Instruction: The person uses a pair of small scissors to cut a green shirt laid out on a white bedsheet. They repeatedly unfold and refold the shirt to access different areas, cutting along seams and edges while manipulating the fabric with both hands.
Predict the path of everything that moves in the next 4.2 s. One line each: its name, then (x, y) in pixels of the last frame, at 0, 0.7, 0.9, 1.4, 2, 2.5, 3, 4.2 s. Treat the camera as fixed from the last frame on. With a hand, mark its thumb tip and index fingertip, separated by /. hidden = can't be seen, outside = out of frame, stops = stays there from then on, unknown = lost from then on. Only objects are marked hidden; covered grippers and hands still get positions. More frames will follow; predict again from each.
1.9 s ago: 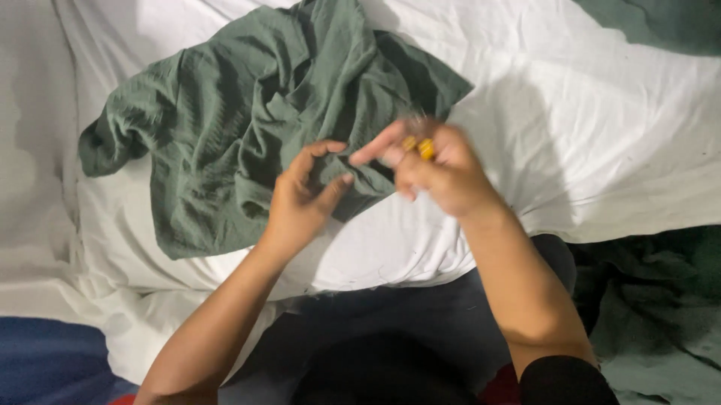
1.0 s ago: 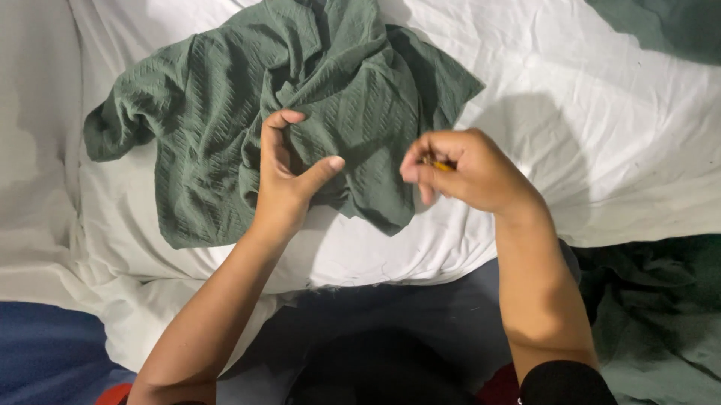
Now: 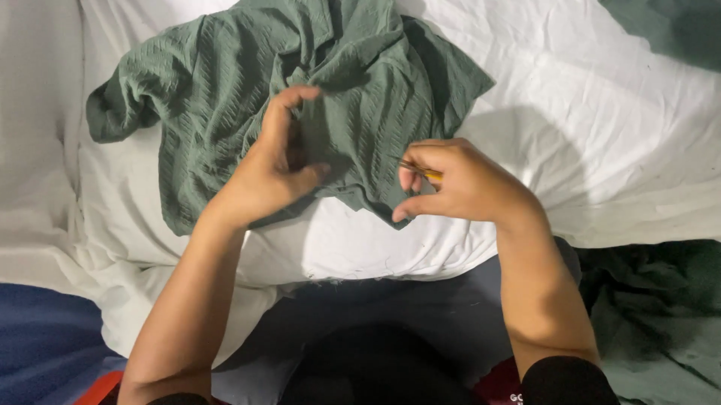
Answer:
green textured shirt: (299, 104) (297, 103) (297, 101) (292, 100) (295, 101) (290, 102) (290, 104) (282, 104)
small yellow-handled scissors: (426, 172) (366, 185) (446, 143) (490, 123) (456, 129) (436, 135) (430, 147) (382, 168)
left hand: (328, 177)/(320, 95) (308, 130)/(279, 110) (310, 155)/(292, 119) (301, 149)/(301, 136) (322, 152)/(318, 140) (374, 172)/(367, 161) (360, 165)/(359, 162) (352, 165)/(348, 162)
right hand: (399, 223)/(407, 200) (350, 195)/(365, 165) (413, 155)/(413, 131) (456, 120)/(456, 109) (432, 127)/(418, 125) (405, 140)/(400, 137) (397, 148)/(404, 128) (379, 174)/(373, 157)

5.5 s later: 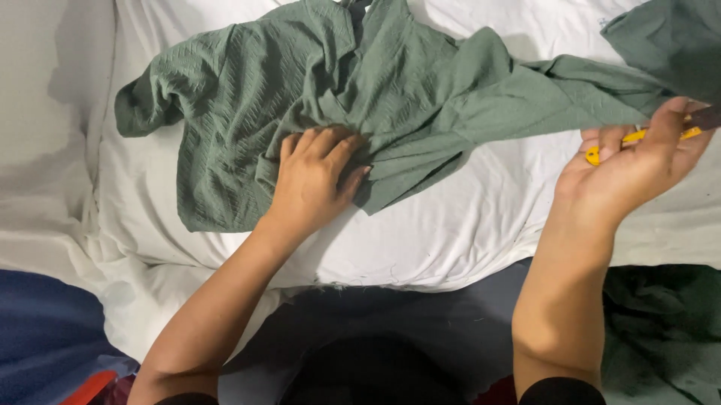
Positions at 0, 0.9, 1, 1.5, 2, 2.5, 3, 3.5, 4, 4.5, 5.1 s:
small yellow-handled scissors: (659, 133) (471, 139) (428, 164) (428, 150) (424, 166) (473, 165) (457, 149) (455, 147) (433, 155) (425, 160) (421, 163)
left hand: (363, 168)/(358, 138) (269, 131)/(266, 129) (345, 190)/(352, 170) (364, 180)/(345, 125) (339, 159)/(316, 167) (320, 151)/(316, 166) (340, 153)/(332, 150) (324, 146)/(313, 136) (363, 176)/(363, 169) (352, 170)/(344, 187) (342, 142)/(343, 185)
right hand: (672, 108)/(676, 111) (438, 146)/(439, 130) (398, 180)/(404, 139) (402, 161)/(403, 141) (389, 175)/(405, 143) (446, 145)/(451, 140) (435, 146)/(432, 139) (422, 147)/(424, 130) (406, 158)/(401, 142) (396, 170)/(399, 159) (400, 159)/(398, 156)

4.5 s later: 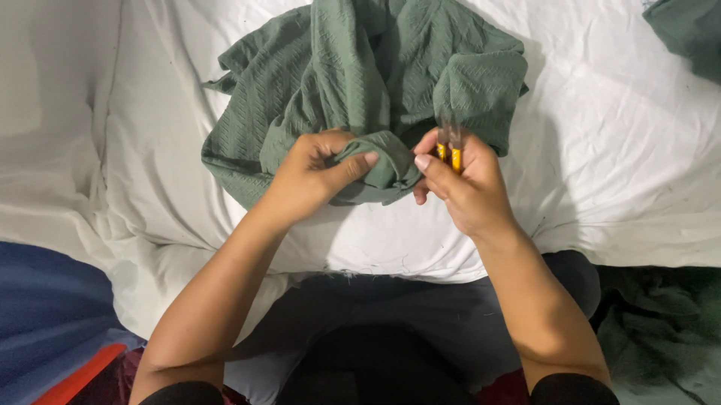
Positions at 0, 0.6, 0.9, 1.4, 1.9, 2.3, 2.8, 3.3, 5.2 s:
small yellow-handled scissors: (449, 150) (446, 153) (433, 183) (435, 166) (436, 151) (453, 142) (463, 144) (443, 153) (462, 147)
left hand: (373, 158)/(364, 175) (366, 127)/(365, 173) (375, 140)/(368, 178) (350, 124)/(363, 151) (346, 119)/(358, 156) (331, 104)/(351, 125) (328, 111)/(335, 103) (392, 168)/(398, 151) (470, 401)/(501, 371)
right hand: (418, 159)/(421, 148) (424, 147)/(421, 144) (397, 170)/(401, 154) (437, 230)/(441, 243) (399, 160)/(412, 154) (440, 131)/(428, 137) (441, 140)/(432, 129) (419, 155)/(408, 143) (441, 147)/(442, 130)

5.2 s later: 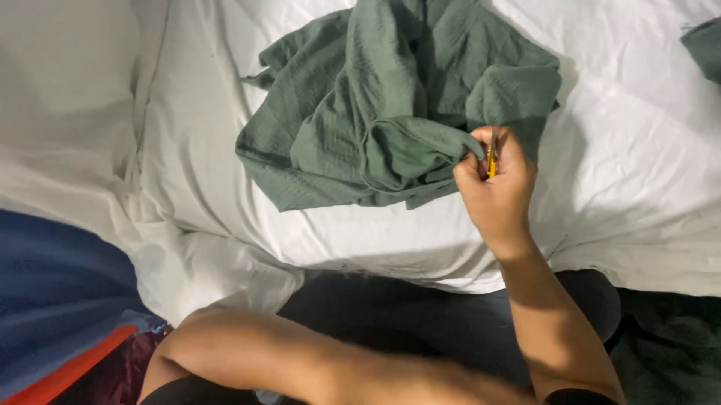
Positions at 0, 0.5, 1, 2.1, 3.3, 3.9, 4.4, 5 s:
green textured shirt: (400, 108) (394, 103) (388, 104) (390, 105) (391, 122) stops
small yellow-handled scissors: (492, 159) (491, 153) (514, 171) (591, 123) (498, 138) (513, 172) (495, 121) (509, 196)
right hand: (471, 157)/(473, 141) (469, 156)/(465, 139) (494, 157)/(497, 149) (557, 114)/(590, 101) (454, 138)/(472, 107) (487, 173)/(494, 175) (447, 118)/(493, 78) (488, 204)/(474, 197)

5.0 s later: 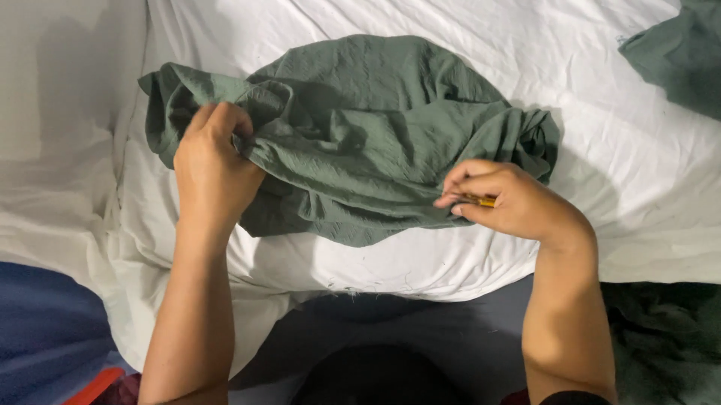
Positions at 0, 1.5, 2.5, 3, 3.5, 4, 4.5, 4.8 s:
green textured shirt: (363, 141) (356, 139) (355, 139) (354, 136) (353, 136) stops
small yellow-handled scissors: (478, 200) (412, 192) (451, 172) (426, 173) (457, 158) (465, 153) (425, 174) (442, 169)
left hand: (260, 148)/(249, 135) (381, 196)/(362, 163) (360, 181)/(350, 167) (362, 190)/(343, 167) (344, 203)/(341, 168) (343, 188)/(332, 151) (383, 185)/(367, 133) (391, 181)/(388, 162)
right hand: (459, 210)/(446, 204) (402, 181)/(399, 172) (432, 160)/(434, 166) (404, 162)/(409, 162) (429, 151)/(429, 152) (433, 150)/(435, 151) (401, 169)/(405, 160) (404, 173)/(407, 162)

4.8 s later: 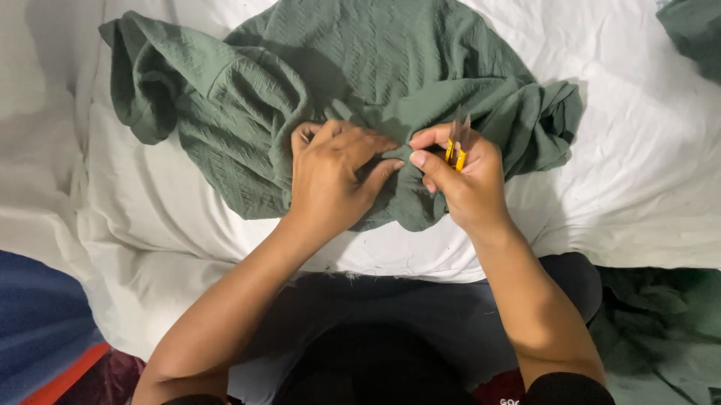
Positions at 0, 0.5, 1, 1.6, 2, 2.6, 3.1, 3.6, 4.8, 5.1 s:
small yellow-handled scissors: (456, 151) (437, 166) (433, 171) (434, 163) (447, 155) (429, 162) stops
left hand: (400, 164)/(397, 142) (396, 166)/(398, 158) (400, 164)/(401, 154) (403, 163)/(388, 170) (394, 154)/(390, 154) stops
right hand: (413, 153)/(417, 141) (413, 156)/(412, 155) (417, 153)/(414, 158) (419, 155)/(418, 160) (429, 159)/(428, 136) (428, 167)/(423, 151) stops

